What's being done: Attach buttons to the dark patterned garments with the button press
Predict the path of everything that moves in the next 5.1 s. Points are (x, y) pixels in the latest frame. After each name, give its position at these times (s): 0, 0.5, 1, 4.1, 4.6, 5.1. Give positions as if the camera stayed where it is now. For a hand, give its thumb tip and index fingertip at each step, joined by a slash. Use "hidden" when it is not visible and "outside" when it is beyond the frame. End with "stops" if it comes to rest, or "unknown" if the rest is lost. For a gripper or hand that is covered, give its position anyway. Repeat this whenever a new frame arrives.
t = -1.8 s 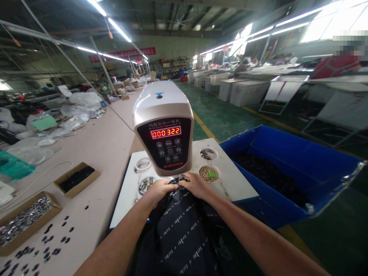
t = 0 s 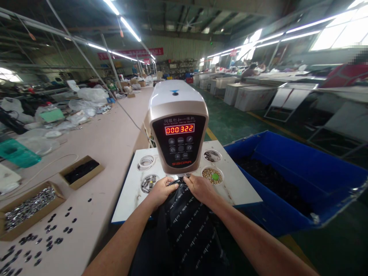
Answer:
right hand: (185, 178)/(185, 179) (186, 178)/(185, 177) (186, 178)/(186, 178) outside/(163, 275) unknown

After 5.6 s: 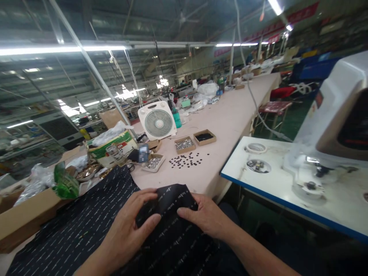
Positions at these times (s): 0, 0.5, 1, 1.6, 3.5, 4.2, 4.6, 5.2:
dark patterned garment piece: (170, 234) (210, 235) (222, 240) (219, 237) (239, 226) outside outside outside
small black button: hidden hidden hidden hidden (196, 175) hidden hidden (238, 273)
left hand: (158, 214)/(158, 199) (193, 236)/(194, 229) (201, 212)/(205, 211) (205, 224)/(203, 220) (241, 263)/(237, 251) (241, 274)/outside outside outside
right hand: (178, 211)/(175, 209) (226, 198)/(224, 198) (206, 223)/(205, 202) (221, 218)/(222, 218) (199, 176)/(198, 177) (255, 275)/(249, 252) outside/(240, 259) outside/(233, 251)

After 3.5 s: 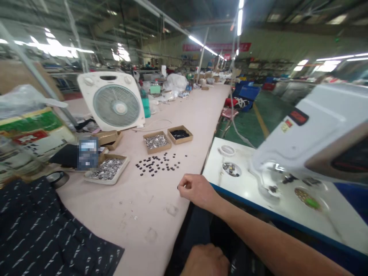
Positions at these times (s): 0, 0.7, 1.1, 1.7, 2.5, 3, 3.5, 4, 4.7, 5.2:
dark patterned garment piece: (230, 249) outside outside outside outside outside outside outside outside outside
small black button: (178, 187) hidden hidden outside hidden hidden hidden hidden hidden hidden
left hand: outside/(223, 274) outside outside outside outside outside outside outside outside outside
right hand: (182, 188)/(181, 191) outside outside outside outside outside outside outside outside outside

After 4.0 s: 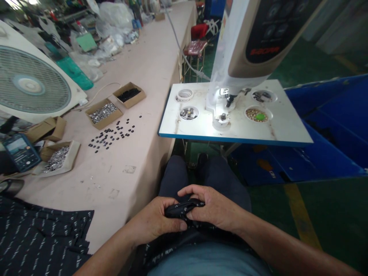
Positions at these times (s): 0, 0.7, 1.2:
left hand: (187, 227)/(181, 219) (188, 224)/(186, 224) (187, 213)/(190, 212)

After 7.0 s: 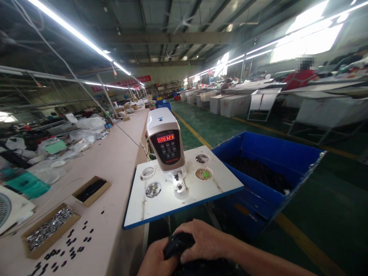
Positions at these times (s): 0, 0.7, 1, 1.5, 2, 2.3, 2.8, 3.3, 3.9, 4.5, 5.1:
dark patterned garment piece: (187, 257) (191, 241) (192, 236) (188, 235) (186, 219) (183, 208) (181, 207) (181, 208) (181, 212) (180, 215) (181, 215)
right hand: (185, 262)/(175, 239) (188, 223)/(190, 222) (191, 219)/(190, 218) (184, 206)/(187, 210) (182, 188)/(185, 193) (181, 183)/(186, 186) (180, 182)/(184, 186) (180, 182)/(183, 185) (180, 180)/(182, 182) stops

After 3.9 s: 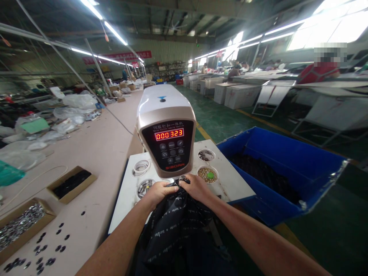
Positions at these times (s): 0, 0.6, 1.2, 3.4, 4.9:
left hand: (179, 189)/(177, 191) (172, 185)/(171, 189) (172, 185)/(172, 189) unknown
right hand: (180, 182)/(182, 182) (181, 180)/(184, 182) (181, 180)/(184, 183) outside unknown

